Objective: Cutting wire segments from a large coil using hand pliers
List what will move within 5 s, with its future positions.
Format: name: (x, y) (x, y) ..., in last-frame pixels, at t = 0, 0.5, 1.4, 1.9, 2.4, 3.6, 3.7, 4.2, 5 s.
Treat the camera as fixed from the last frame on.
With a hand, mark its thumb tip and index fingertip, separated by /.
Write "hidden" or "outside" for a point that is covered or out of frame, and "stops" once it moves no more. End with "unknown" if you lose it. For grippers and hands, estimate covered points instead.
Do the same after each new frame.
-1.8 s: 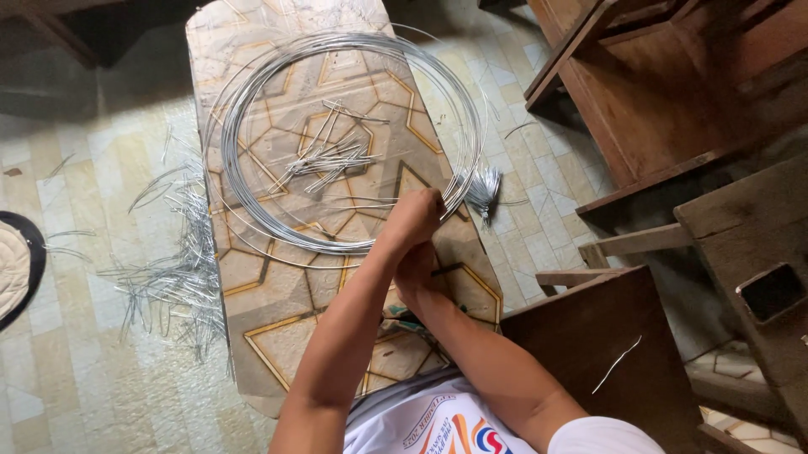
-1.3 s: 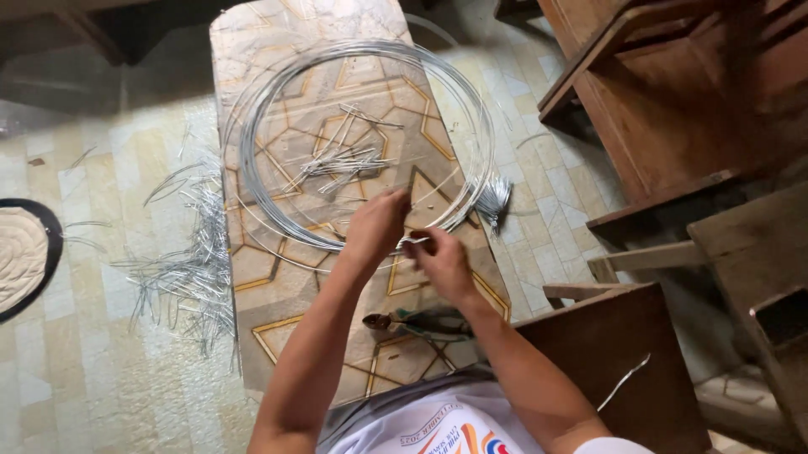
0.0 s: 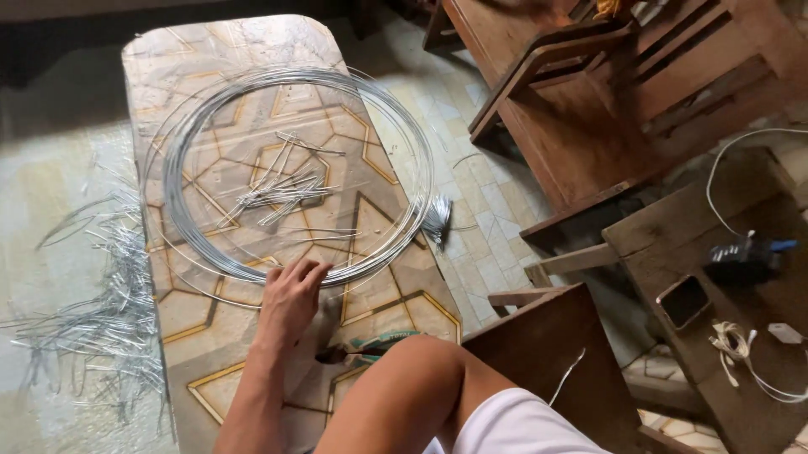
large coil of silver wire: (294, 178) (294, 175) (302, 182) (301, 187) (293, 193) (307, 191) (309, 191) (309, 187) (292, 191)
left hand: (321, 278)/(333, 267) (320, 280)/(330, 271) (314, 286)/(324, 283) (273, 291)/(276, 293) (304, 311)/(303, 313) (298, 335)/(295, 335) (300, 342)/(294, 339) (320, 324)/(319, 321) (309, 304)/(310, 304)
right hand: (316, 269)/(326, 212) (375, 175)/(412, 134) (429, 168)/(425, 166) (407, 223)/(413, 237) (336, 312)/(323, 289) (338, 311)/(346, 314) (338, 312)/(345, 313) (341, 307)/(346, 310) (348, 338)/(346, 313)

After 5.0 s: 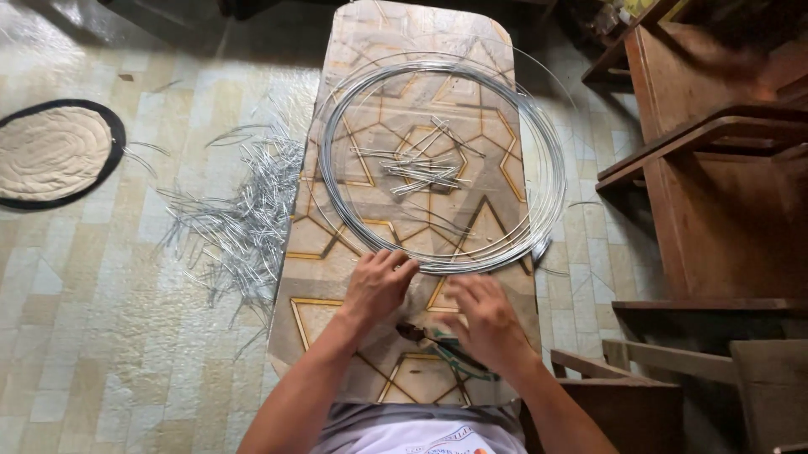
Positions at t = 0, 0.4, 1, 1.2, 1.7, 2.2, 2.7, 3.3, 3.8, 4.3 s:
large coil of silver wire: (439, 166) (433, 165) (431, 166) (428, 168) (426, 164) (433, 165) (439, 167) (437, 167) (449, 170) (459, 170)
green-handled cutting pliers: (444, 346) (447, 346) (456, 310) (456, 311) (459, 313) (454, 301) (448, 328) (448, 341) stops
left hand: (412, 270)/(413, 271) (409, 263)/(410, 261) (410, 265)/(412, 266) (412, 268)/(414, 268) (412, 268)/(411, 272) (415, 271)/(415, 274) (411, 269)/(414, 265) (415, 272)/(415, 270) (401, 283)/(420, 268) (409, 276)/(416, 278)
right hand: (437, 315)/(444, 292) (455, 368)/(459, 358) (459, 311)/(448, 323) (457, 310)/(449, 328) (461, 314)/(452, 310) (443, 316)/(447, 315) (448, 350)/(451, 308) (440, 273)/(441, 263) (442, 274)/(443, 275) (447, 273)/(453, 275)

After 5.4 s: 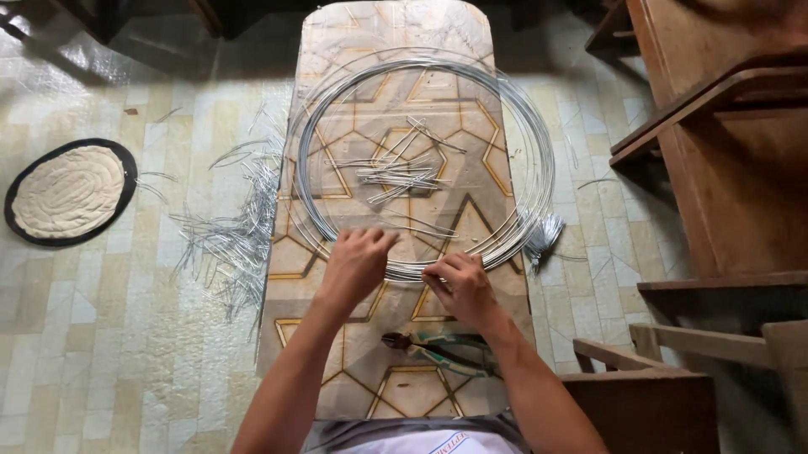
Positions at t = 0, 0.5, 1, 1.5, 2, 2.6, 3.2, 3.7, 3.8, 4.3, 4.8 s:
large coil of silver wire: (424, 169) (428, 170) (423, 165) (406, 171) (401, 172) (404, 176) (403, 178) (409, 174) (407, 173) (405, 173) (395, 176)
small bunch of curved wire segments: (420, 228) (435, 237) (403, 228) (395, 250) (396, 251) (398, 253) (397, 256) (389, 251) (389, 249) (374, 245) (363, 244)
left hand: (385, 252)/(395, 245) (442, 241)/(444, 239) (382, 217)/(382, 209) (392, 252)/(390, 246) (397, 254)/(394, 235) (396, 255)/(393, 238) (389, 254)/(386, 242) (359, 244)/(357, 234) (358, 243)/(355, 233) (337, 243)/(334, 231) (325, 240)/(323, 231)
right hand: (425, 277)/(425, 274) (426, 286)/(429, 278) (433, 271)/(424, 265) (407, 256)/(401, 252) (404, 258)/(397, 253) (402, 257)/(396, 253) (403, 262)/(395, 260) (407, 263)/(417, 241) (409, 263)/(417, 244) (406, 261)/(413, 239) (390, 267)/(385, 241)

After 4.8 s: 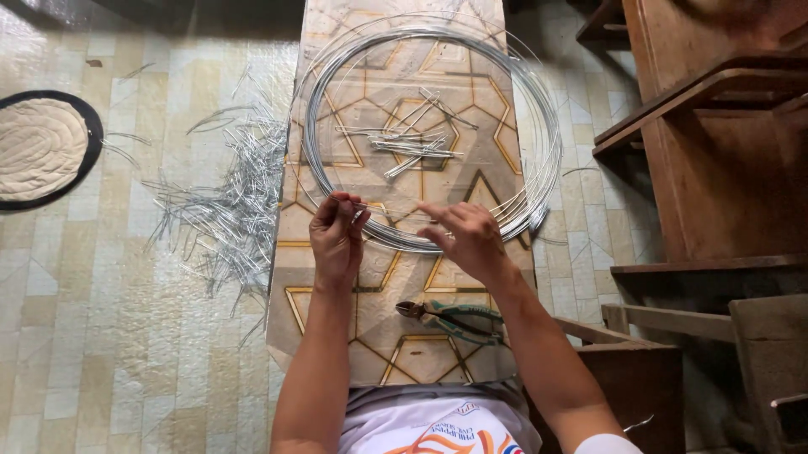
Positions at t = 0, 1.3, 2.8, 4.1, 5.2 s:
small bunch of curved wire segments: (379, 212) (389, 207) (400, 216) (392, 258) (363, 270)
left hand: (345, 204)/(344, 195) (345, 201)/(343, 191) (410, 222)/(408, 216) (387, 283)/(385, 252) (448, 242)/(462, 243)
right hand: (419, 232)/(416, 206) (421, 216)/(415, 212) (429, 225)/(424, 224) (432, 232)/(427, 228) (421, 244)/(461, 229)

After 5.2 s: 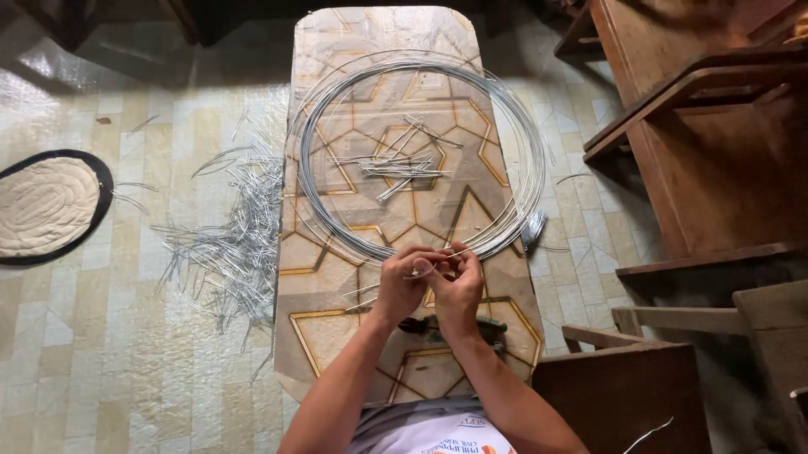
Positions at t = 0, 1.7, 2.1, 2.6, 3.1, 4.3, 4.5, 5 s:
large coil of silver wire: (420, 163) (419, 162) (420, 160) (419, 161) (420, 161) (426, 154) (420, 154) (391, 164)
left hand: (438, 258)/(451, 258) (478, 250)/(474, 235) (485, 241)/(475, 242) (486, 237)/(479, 243) (479, 240)/(479, 240) (440, 246)/(447, 244) (420, 241)/(428, 239) (404, 240)/(405, 238)
right hand: (415, 262)/(453, 245) (459, 265)/(463, 266) (447, 268)/(451, 265) (434, 274)/(441, 264) (430, 277)/(444, 263) (520, 196)/(516, 203) (488, 214)/(484, 220) (452, 255)/(455, 257)

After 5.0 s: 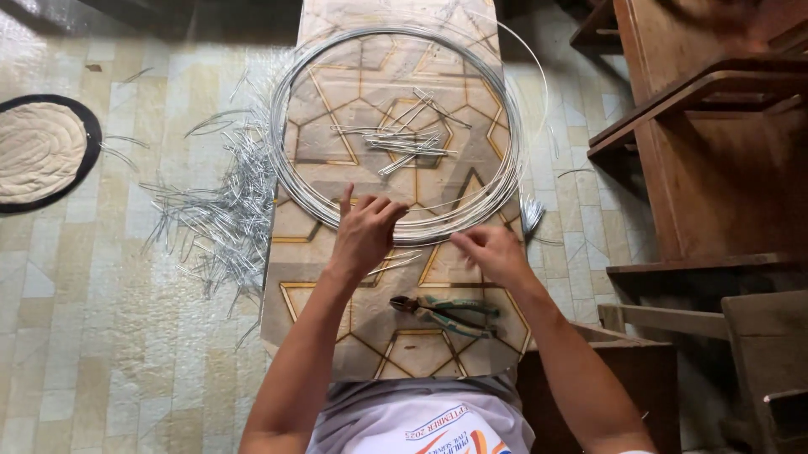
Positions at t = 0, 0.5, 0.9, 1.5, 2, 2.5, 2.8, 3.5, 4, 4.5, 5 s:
large coil of silver wire: (396, 135) (400, 139) (435, 135) (437, 138) (434, 138) (439, 141) (442, 142) (442, 141) (439, 141) (435, 141) (432, 140)
green-handled cutting pliers: (443, 311) (443, 311) (443, 311) (443, 311) (443, 311) (443, 311) (443, 311) (443, 311) (443, 311) (443, 311) (460, 309)
left hand: (404, 215)/(405, 214) (404, 220)/(405, 217) (404, 226)/(407, 221) (405, 229)/(405, 229) (389, 242)/(385, 245) (380, 245)/(380, 247) (377, 243)/(372, 245) (368, 235)/(356, 240) (360, 262)/(362, 261) (395, 242)/(397, 239) (396, 248)/(410, 237)
right hand: (451, 235)/(454, 238) (450, 240)/(464, 230) (441, 241)/(459, 235) (426, 246)/(436, 222) (419, 244)/(421, 240) (424, 245)/(422, 246) (422, 246)/(421, 249) (414, 242)/(414, 246) (416, 255)/(416, 259) (435, 287)/(441, 254) (472, 327)/(465, 323)

